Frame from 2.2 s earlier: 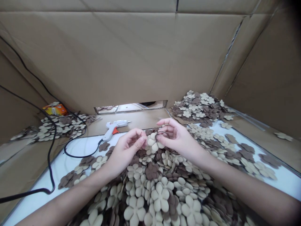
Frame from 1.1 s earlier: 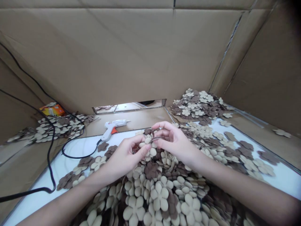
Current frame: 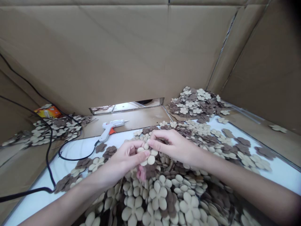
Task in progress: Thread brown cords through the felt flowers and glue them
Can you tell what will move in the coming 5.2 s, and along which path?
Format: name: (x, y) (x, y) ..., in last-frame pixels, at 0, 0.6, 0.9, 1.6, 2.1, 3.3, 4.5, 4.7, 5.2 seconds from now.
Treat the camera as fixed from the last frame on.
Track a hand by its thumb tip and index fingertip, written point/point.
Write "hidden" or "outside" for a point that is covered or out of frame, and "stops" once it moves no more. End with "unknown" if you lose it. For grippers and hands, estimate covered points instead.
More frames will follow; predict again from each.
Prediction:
cream felt flower with brown cord: (148, 154) (152, 146) (148, 145) (146, 142) (147, 143) (149, 156) (147, 145) stops
left hand: (154, 152)/(153, 157) (155, 146)/(153, 153) (151, 142)/(149, 151) (152, 145)/(149, 143) (150, 146)/(146, 142) (154, 158)/(147, 159) (151, 144)/(150, 152) (151, 144)/(150, 154) (151, 144)/(149, 151)
right hand: (148, 144)/(153, 150) (152, 134)/(158, 142) (151, 137)/(158, 141) (157, 154)/(159, 150) (158, 150)/(162, 148) (148, 151)/(151, 152) (148, 143)/(152, 143) stops

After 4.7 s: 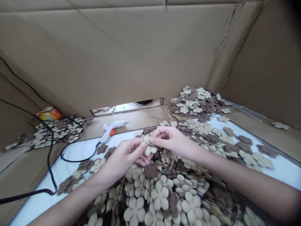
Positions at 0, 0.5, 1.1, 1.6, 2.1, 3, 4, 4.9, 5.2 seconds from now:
cream felt flower with brown cord: (149, 145) (147, 145) (145, 142) (76, 135) (66, 162) (76, 167) (79, 167) (78, 170) (79, 171)
white hot glue gun: (111, 127) (111, 127) (111, 127) (111, 127) (111, 127) (116, 137) (115, 147) (113, 155) (115, 156)
left hand: (151, 144)/(151, 154) (151, 144)/(150, 151) (149, 141)/(144, 148) (76, 133)/(74, 143) (66, 163)/(72, 164) (77, 168)/(80, 171) (80, 172)/(83, 172) (79, 173)/(82, 171) (80, 174)/(82, 170)
right hand: (149, 142)/(152, 143) (148, 144)/(151, 144) (149, 146)/(157, 147) (124, 131)/(128, 138) (96, 139)/(99, 134) (109, 151)/(110, 148) (112, 159)/(119, 153) (111, 165)/(116, 158) (115, 164)/(118, 160)

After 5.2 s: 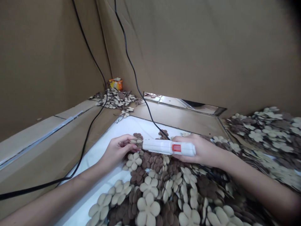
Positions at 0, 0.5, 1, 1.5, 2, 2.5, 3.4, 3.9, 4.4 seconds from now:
white hot glue gun: (170, 148) (170, 149) (170, 150) (171, 153) (171, 162) (170, 166) stops
right hand: (175, 157)/(176, 153) (177, 157)/(175, 153) (175, 157)/(170, 151) (175, 156)/(171, 149) (178, 153)/(173, 151) stops

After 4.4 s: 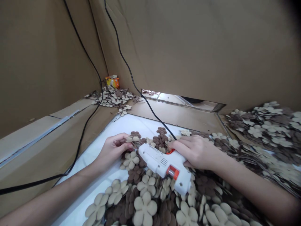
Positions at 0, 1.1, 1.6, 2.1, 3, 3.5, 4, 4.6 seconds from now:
cream felt flower with brown cord: (132, 139) (117, 119) (130, 140) (148, 142) (192, 157) (189, 159) (189, 159) (186, 157)
white hot glue gun: (167, 164) (180, 102) (191, 119) (194, 119) (206, 121) stops
left hand: (134, 144)/(133, 144) (118, 124)/(123, 130) (129, 137)/(131, 144) (149, 138)/(147, 146) (201, 161)/(188, 158) (198, 161)/(187, 160) (201, 163)/(186, 162) (193, 157)/(184, 164)
right hand: (175, 157)/(171, 148) (177, 110)/(176, 106) (189, 113)/(183, 121) (201, 111)/(203, 115) (200, 163)/(190, 148) (206, 160)/(195, 145) (212, 167)/(199, 149) (207, 163)/(195, 148)

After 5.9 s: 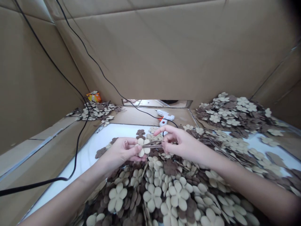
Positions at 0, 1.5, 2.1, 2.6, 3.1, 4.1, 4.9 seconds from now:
cream felt flower with brown cord: (143, 148) (144, 148) (148, 152) (148, 152) (147, 153) (147, 152) (147, 155)
left hand: (148, 146)/(146, 152) (148, 148)/(145, 151) (152, 152)/(150, 157) (151, 152)/(150, 156) (152, 153)/(149, 157) (151, 153)/(148, 161) (150, 159)/(150, 163)
right hand: (166, 148)/(155, 138) (159, 142)/(156, 132) (154, 151)/(159, 158) stops

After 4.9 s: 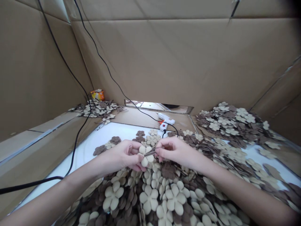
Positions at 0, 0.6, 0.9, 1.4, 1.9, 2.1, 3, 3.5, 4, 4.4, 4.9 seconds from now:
cream felt flower with brown cord: (147, 155) (146, 155) (146, 149) (148, 151) (151, 149) stops
left hand: (150, 159)/(149, 163) (149, 153)/(149, 162) (147, 146)/(150, 156) (150, 150)/(156, 163) (149, 147)/(150, 149) (147, 144)/(148, 139) (146, 145)/(148, 149) (148, 148)/(147, 148) (147, 147)/(148, 152) (147, 144)/(149, 149) (141, 144)/(142, 151)
right hand: (155, 152)/(158, 159) (155, 151)/(158, 159) (155, 151)/(155, 154) (151, 155)/(150, 153) stops

